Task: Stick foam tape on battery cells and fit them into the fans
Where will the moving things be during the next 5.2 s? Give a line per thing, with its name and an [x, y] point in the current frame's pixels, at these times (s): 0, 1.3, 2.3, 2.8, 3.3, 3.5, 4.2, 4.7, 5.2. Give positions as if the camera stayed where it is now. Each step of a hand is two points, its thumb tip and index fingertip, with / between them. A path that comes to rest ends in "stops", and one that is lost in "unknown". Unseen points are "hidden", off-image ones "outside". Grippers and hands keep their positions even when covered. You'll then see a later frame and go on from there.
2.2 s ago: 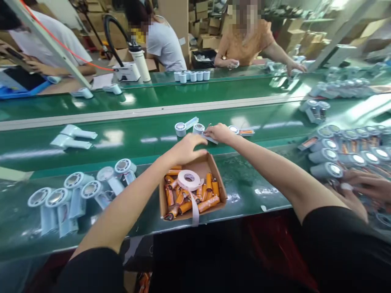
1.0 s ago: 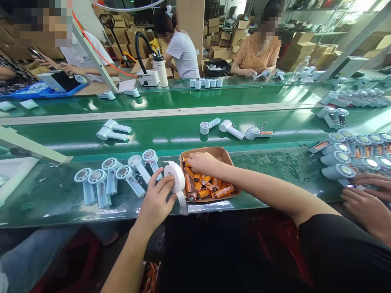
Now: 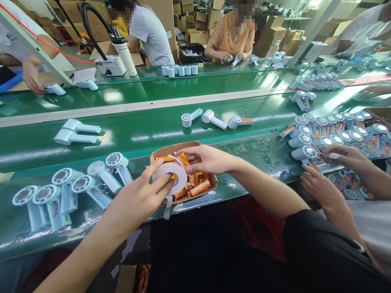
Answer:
white foam tape roll: [170, 177] [180, 169] stops
light blue fan housing: [191, 118] hidden [195, 123] [198, 123] [200, 122] [203, 122] [207, 120] [212, 121] [216, 122]
orange battery cell: [184, 160] [218, 111] hidden hidden hidden hidden hidden [218, 123] [222, 124]
right hand: [181, 177]/[170, 164] [212, 116]/[216, 109] [198, 129]/[196, 126] unknown

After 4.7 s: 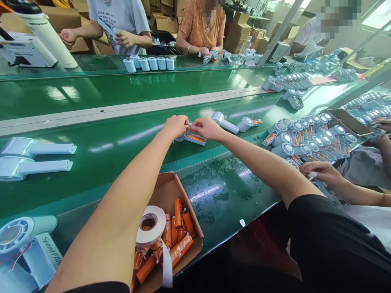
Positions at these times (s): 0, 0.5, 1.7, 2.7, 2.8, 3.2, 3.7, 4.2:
white foam tape roll: [150, 225] [150, 225] outside [168, 270] [142, 240] [140, 225] stops
light blue fan housing: [189, 136] [234, 146] stops
light blue fan housing: hidden [26, 249] [26, 249] [26, 249] [26, 249] [48, 239] [91, 202] [83, 163]
orange battery cell: [197, 138] [227, 142] stops
orange battery cell: hidden hidden hidden [244, 167] [226, 172] [267, 199] [269, 186] [275, 199]
left hand: [185, 129]/[187, 128] [174, 182]/[174, 177] outside outside/[167, 284] [128, 289]/[135, 250] [45, 238]/[42, 235] [105, 194]/[102, 177] [101, 161]/[88, 139]
right hand: [190, 130]/[190, 133] [195, 194]/[196, 195] [118, 259]/[92, 269] [228, 175]/[229, 160] [235, 171]/[242, 152] [266, 195]/[271, 183] [265, 185]/[269, 169] [270, 196]/[277, 183]

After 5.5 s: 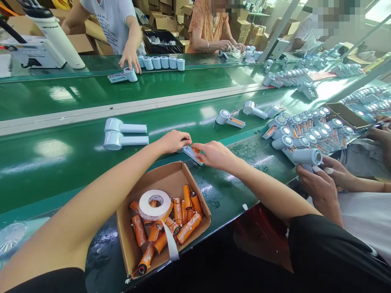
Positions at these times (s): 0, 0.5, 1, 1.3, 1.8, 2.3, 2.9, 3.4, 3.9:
white foam tape roll: [155, 203] [155, 203] [130, 224] outside [124, 275] [138, 272] [143, 260] [145, 268] [131, 271]
light blue fan housing: [190, 151] [186, 143] [199, 155] stops
orange battery cell: [195, 152] [200, 154] [210, 159] stops
orange battery cell: hidden hidden hidden hidden [162, 203] [166, 256] [174, 235] [176, 235] [180, 240]
left hand: [190, 142]/[190, 146] [186, 146]/[186, 144] [132, 239]/[142, 225] outside/[82, 291] outside/[137, 278] [119, 292]/[147, 270] [117, 289]/[150, 266] outside/[152, 272] outside/[145, 265]
right hand: [197, 154]/[191, 148] [194, 147]/[191, 143] [182, 184]/[177, 173] outside [162, 212]/[161, 187] [171, 275]/[170, 245] [169, 252]/[178, 249] [169, 253]/[179, 247] [179, 266]/[166, 239]

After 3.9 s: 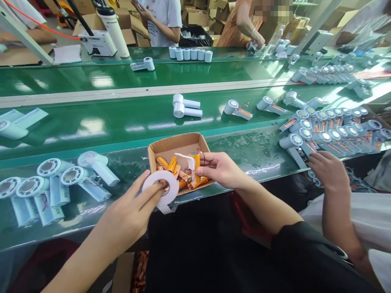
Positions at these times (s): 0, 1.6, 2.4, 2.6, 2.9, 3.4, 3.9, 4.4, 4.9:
white foam tape roll: [160, 188] [169, 183] stops
orange battery cell: [196, 167] [206, 168] [192, 197] [192, 202] [194, 202] [213, 167] [215, 183] [222, 166] [203, 203]
white tape backing strip: [185, 160] [198, 262] hidden hidden hidden hidden hidden hidden hidden
left hand: [149, 200]/[168, 189] [173, 239]/[187, 256] [184, 206]/[186, 217] [181, 203]/[186, 212] [186, 202]/[180, 202] unknown
right hand: [195, 174]/[186, 170] [204, 178]/[193, 171] [195, 210]/[178, 191] [195, 217]/[177, 197] [198, 217]/[177, 197] [211, 181]/[201, 161] [212, 197]/[206, 175] [221, 174]/[219, 149] [209, 213]/[195, 189]

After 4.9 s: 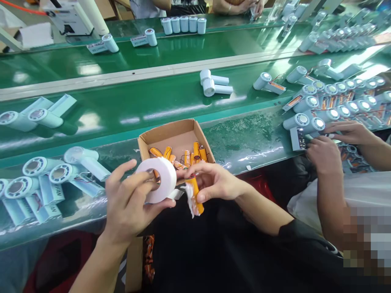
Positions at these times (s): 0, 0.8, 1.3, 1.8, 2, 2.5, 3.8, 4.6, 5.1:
white foam tape roll: [156, 179] [166, 189] [181, 173] [174, 158] stops
light blue fan housing: [216, 88] [216, 88] [216, 88] [216, 88] [246, 64] [228, 83] [199, 101] [206, 100] [229, 90]
orange battery cell: [195, 195] [201, 168] [203, 147] [268, 128] [262, 132] [260, 113] hidden hidden [235, 96]
left hand: [171, 198]/[160, 186] [148, 197]/[168, 196] [178, 184]/[195, 177] unknown
right hand: [200, 206]/[186, 181] [206, 181]/[190, 157] [198, 151]/[197, 134] [274, 119]/[276, 113] [267, 127]/[269, 122] [260, 110]/[266, 97] [206, 109]/[201, 106] [204, 107]/[204, 100] [213, 114]/[207, 117]

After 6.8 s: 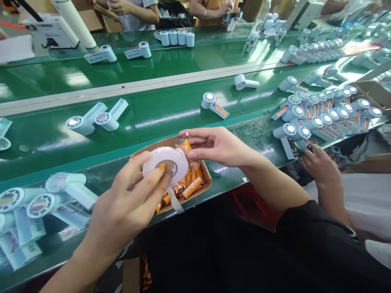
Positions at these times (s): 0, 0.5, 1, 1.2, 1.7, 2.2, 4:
white foam tape roll: [165, 166] [185, 182] [187, 180] [188, 179] [190, 176] [190, 176] [125, 193]
light blue fan housing: [245, 82] [245, 82] [245, 82] [252, 79] [201, 98] [177, 126] [187, 118]
orange battery cell: [186, 151] [270, 96] [254, 140] [253, 138] [252, 144] [187, 116] [195, 124]
left hand: [151, 181]/[173, 174] [182, 187]/[188, 179] [227, 99]/[221, 101] [256, 75]/[249, 71] [201, 100]/[201, 104] [178, 122]/[177, 123] [122, 209]/[134, 197]
right hand: [193, 158]/[179, 137] [265, 106]/[264, 103] [256, 139]/[259, 136] [252, 146]/[259, 135] [252, 147]/[259, 140] [184, 118]/[182, 113] [185, 176]/[176, 183]

